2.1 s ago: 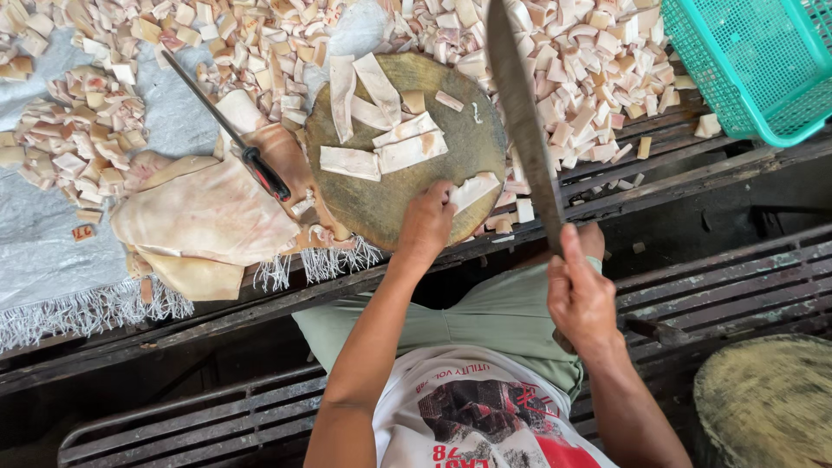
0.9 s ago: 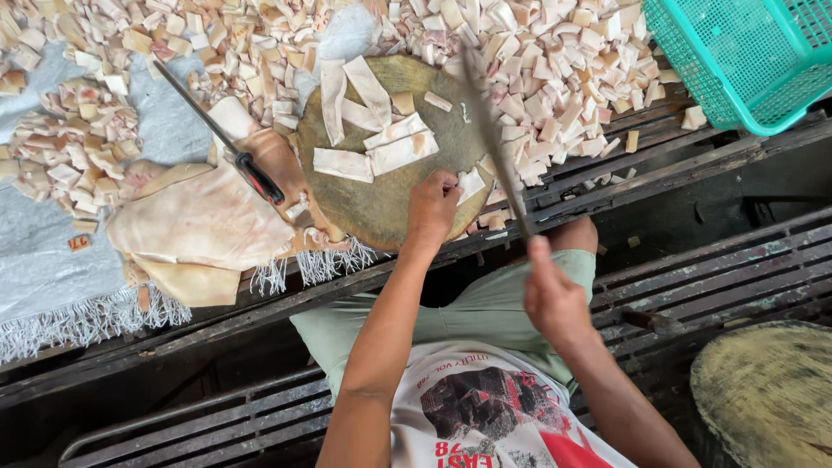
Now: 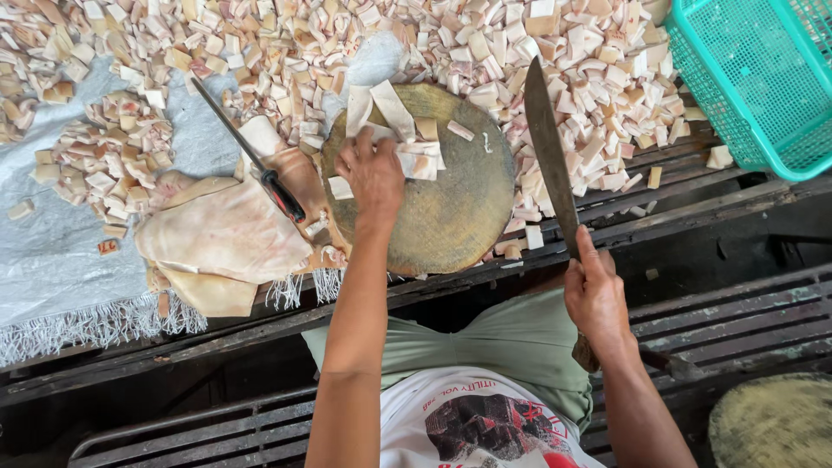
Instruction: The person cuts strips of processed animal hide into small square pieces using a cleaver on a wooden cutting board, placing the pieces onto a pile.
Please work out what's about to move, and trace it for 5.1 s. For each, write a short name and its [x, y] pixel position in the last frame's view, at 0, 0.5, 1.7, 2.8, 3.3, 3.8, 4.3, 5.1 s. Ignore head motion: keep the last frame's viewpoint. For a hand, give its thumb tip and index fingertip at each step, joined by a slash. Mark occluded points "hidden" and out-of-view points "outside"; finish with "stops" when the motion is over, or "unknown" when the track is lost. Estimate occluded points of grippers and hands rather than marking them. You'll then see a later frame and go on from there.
long cleaver: [555, 169] [534, 175] [532, 189] [549, 183] [540, 179] [500, 199] [508, 209] [471, 229]
small tan hide piece: [426, 129] hidden [485, 223] hidden hidden hidden hidden hidden
hide strip with brown end: [416, 165] [416, 165] [416, 165] [414, 166] [471, 196] [463, 236] [460, 249] [465, 244]
left hand: [394, 153]/[393, 144] [445, 120]/[435, 119] [468, 221]/[468, 216] [407, 181]/[392, 146] [449, 203]/[446, 182] [442, 238]/[437, 229] [444, 242]/[441, 237] [445, 236]/[445, 234]
right hand: [574, 266]/[583, 231] [556, 266]/[566, 230] [570, 312]/[578, 276] [575, 282]/[582, 249] [559, 292]/[572, 253] [553, 313]/[555, 278] [560, 326]/[563, 291] [532, 324]/[524, 283]

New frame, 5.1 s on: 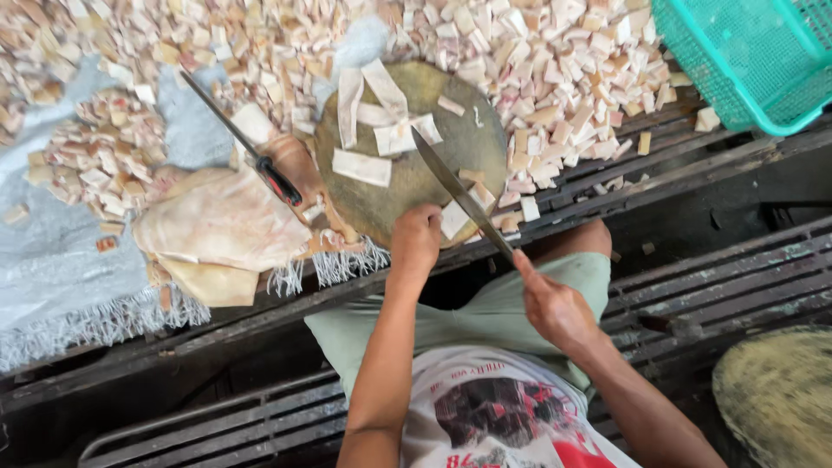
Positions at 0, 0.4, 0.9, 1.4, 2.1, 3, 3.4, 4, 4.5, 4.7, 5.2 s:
long cleaver: [465, 198] [456, 203] [464, 231] [508, 159] [478, 195] [495, 147] [477, 195] [521, 137] [530, 148] [538, 142] [493, 143]
rectangular hide strip: [361, 168] [361, 168] [384, 154] [415, 159] [469, 218] [441, 229] [440, 234] hidden hidden hidden hidden
wide hide strip: [406, 135] [406, 135] [406, 135] [406, 135] [406, 135] [406, 135] [406, 135] [420, 125] [446, 145] [469, 183] [461, 204]
left hand: [440, 207]/[440, 205] [434, 215]/[429, 211] [346, 170]/[350, 134] [397, 191]/[384, 170] [441, 256]/[439, 230] [429, 240]/[437, 229] [423, 239]/[432, 231] [411, 149]/[394, 118] [443, 159]/[434, 136] [457, 196]/[453, 181] [438, 211]/[436, 204]
right hand: [529, 288]/[519, 247] [525, 305]/[515, 258] [539, 314]/[525, 270] [556, 247]/[554, 210] [538, 292]/[530, 251] [563, 288]/[570, 251] [547, 292]/[542, 253] [568, 230]/[565, 196] [563, 243]/[567, 208] [566, 262]/[578, 224] [563, 272]/[566, 235]

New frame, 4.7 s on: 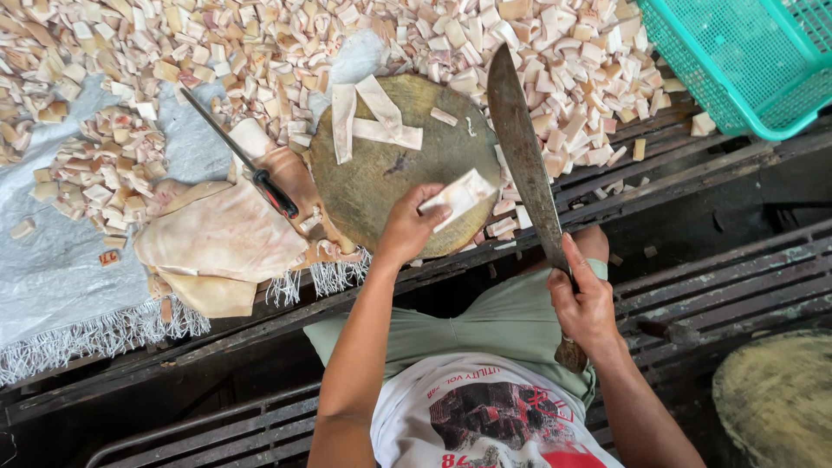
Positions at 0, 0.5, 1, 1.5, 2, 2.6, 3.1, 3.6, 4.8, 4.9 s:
long cleaver: [526, 156] [478, 160] [484, 175] [466, 196] [446, 204] [449, 209] [474, 185] [499, 177] [513, 149] [483, 152]
wide hide strip: [458, 199] [450, 219] [443, 226] [444, 227] [439, 228] [434, 225] hidden hidden hidden hidden
long hide strip: [342, 122] [342, 122] [342, 122] [342, 122] [342, 122] [342, 122] [342, 122] [351, 139] [430, 231] [430, 230]
left hand: [447, 212]/[443, 195] [429, 227]/[426, 219] [426, 226]/[426, 218] [430, 227]/[429, 222] [431, 226]/[426, 226] [420, 242]/[418, 229] [372, 159]/[339, 134] [349, 157]/[345, 140] [394, 268]/[404, 244] [395, 267]/[404, 245]
right hand: [558, 276]/[569, 238] [553, 288]/[553, 252] [546, 284]/[544, 243] [531, 292]/[523, 253] [514, 298]/[506, 258] [515, 299]/[512, 254] [533, 275]/[526, 237] [540, 263]/[545, 224] [559, 290]/[571, 264] [533, 287]/[542, 257]

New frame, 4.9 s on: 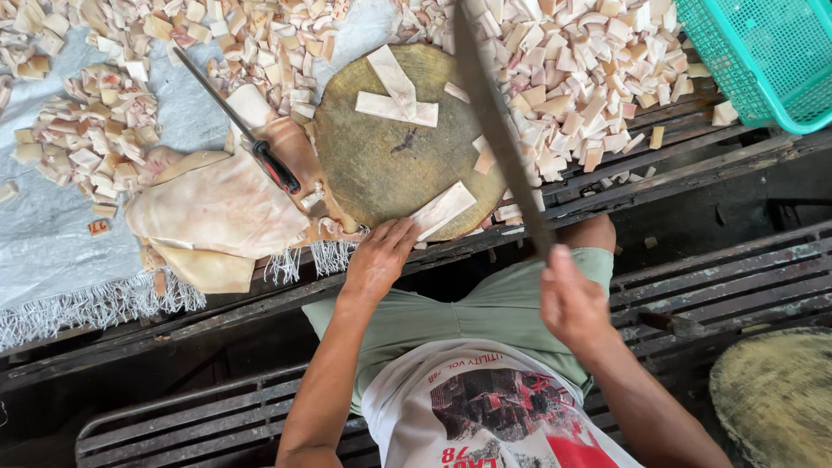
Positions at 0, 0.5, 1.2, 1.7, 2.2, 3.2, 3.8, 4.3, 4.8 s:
long cleaver: [501, 133] [479, 138] [440, 194] [428, 202] [438, 217] [535, 122] [509, 123] [502, 140] [499, 137]
long narrow hide strip: [397, 109] [397, 109] [397, 109] [397, 109] [397, 109] [453, 189] [441, 217] [441, 218] [438, 211]
left hand: [401, 249]/[412, 226] [407, 247]/[419, 224] [407, 237]/[418, 221] [408, 233]/[414, 222] [352, 221]/[347, 219] [437, 213]/[436, 186] [411, 255]/[411, 230] [418, 254]/[417, 239] [421, 240]/[421, 226]
right hand: [543, 273]/[557, 243] [535, 273]/[544, 242] [516, 285]/[504, 244] [509, 294]/[496, 254] [524, 299]/[510, 256] [551, 212]/[561, 175] [555, 274]/[575, 241] [559, 287]/[571, 250] [558, 273]/[565, 238]

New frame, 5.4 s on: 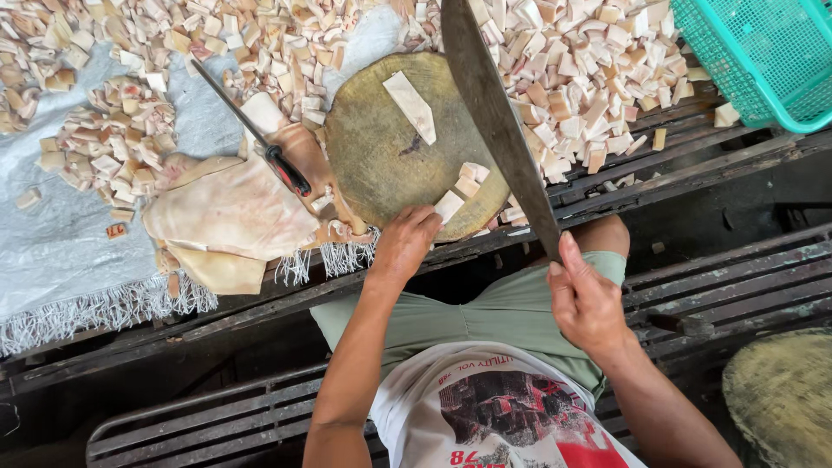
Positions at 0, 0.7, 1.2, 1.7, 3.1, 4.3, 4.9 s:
long cleaver: [502, 127] [446, 207] [465, 209] [515, 138] [463, 187] [470, 186] [564, 99]
tapered hide strip: [411, 105] [411, 105] [411, 105] [449, 102] [458, 204] [439, 216] hidden
left hand: [437, 233]/[435, 224] [433, 233]/[432, 228] [364, 146]/[369, 113] [417, 141]/[415, 115] [427, 244]/[441, 226] [430, 234]/[433, 226] [415, 222]/[409, 215]
right hand: [558, 273]/[570, 235] [528, 297]/[510, 259] [549, 289]/[532, 248] [562, 229]/[563, 191] [534, 281]/[523, 240] [546, 293]/[539, 250] [589, 208]/[596, 169]

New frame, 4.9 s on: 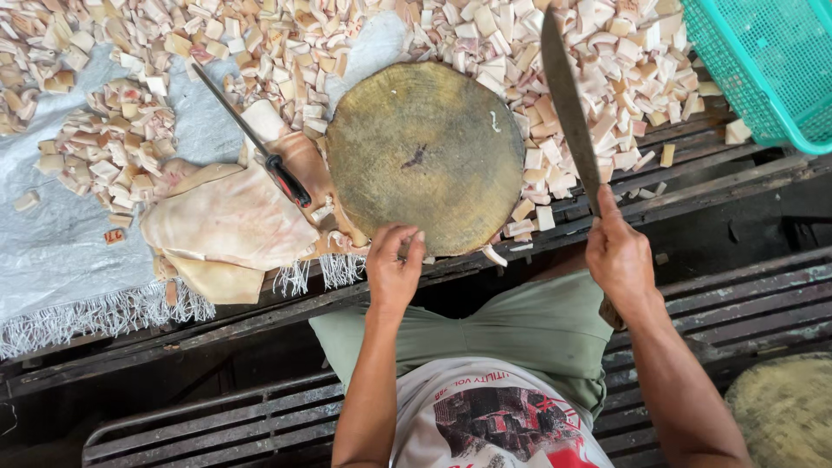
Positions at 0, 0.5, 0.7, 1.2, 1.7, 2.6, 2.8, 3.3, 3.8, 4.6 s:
long cleaver: [572, 114] [398, 162] [321, 176] [236, 194] [288, 178] [571, 171] [542, 181] [500, 200] [541, 191] [472, 214]
large hide sheet: [229, 220] [229, 220] [229, 220] [229, 220] [242, 213] [489, 165] [469, 179] [473, 181] [476, 184] [465, 205]
left hand: [420, 235]/[413, 227] [368, 221]/[360, 214] [286, 237]/[263, 223] [171, 216]/[115, 256] [162, 208]/[158, 208] [433, 242]/[449, 230] [416, 243]/[426, 232] [443, 242]/[424, 225] [439, 249]/[424, 233] [424, 280]/[413, 258]
right hand: [595, 223]/[603, 185] [453, 244]/[446, 204] [389, 244]/[377, 207] [303, 247]/[288, 211] [342, 237]/[335, 199] [592, 269]/[603, 230] [577, 289]/[586, 251] [557, 299]/[555, 260] [586, 299]/[597, 264] [546, 304]/[536, 265]

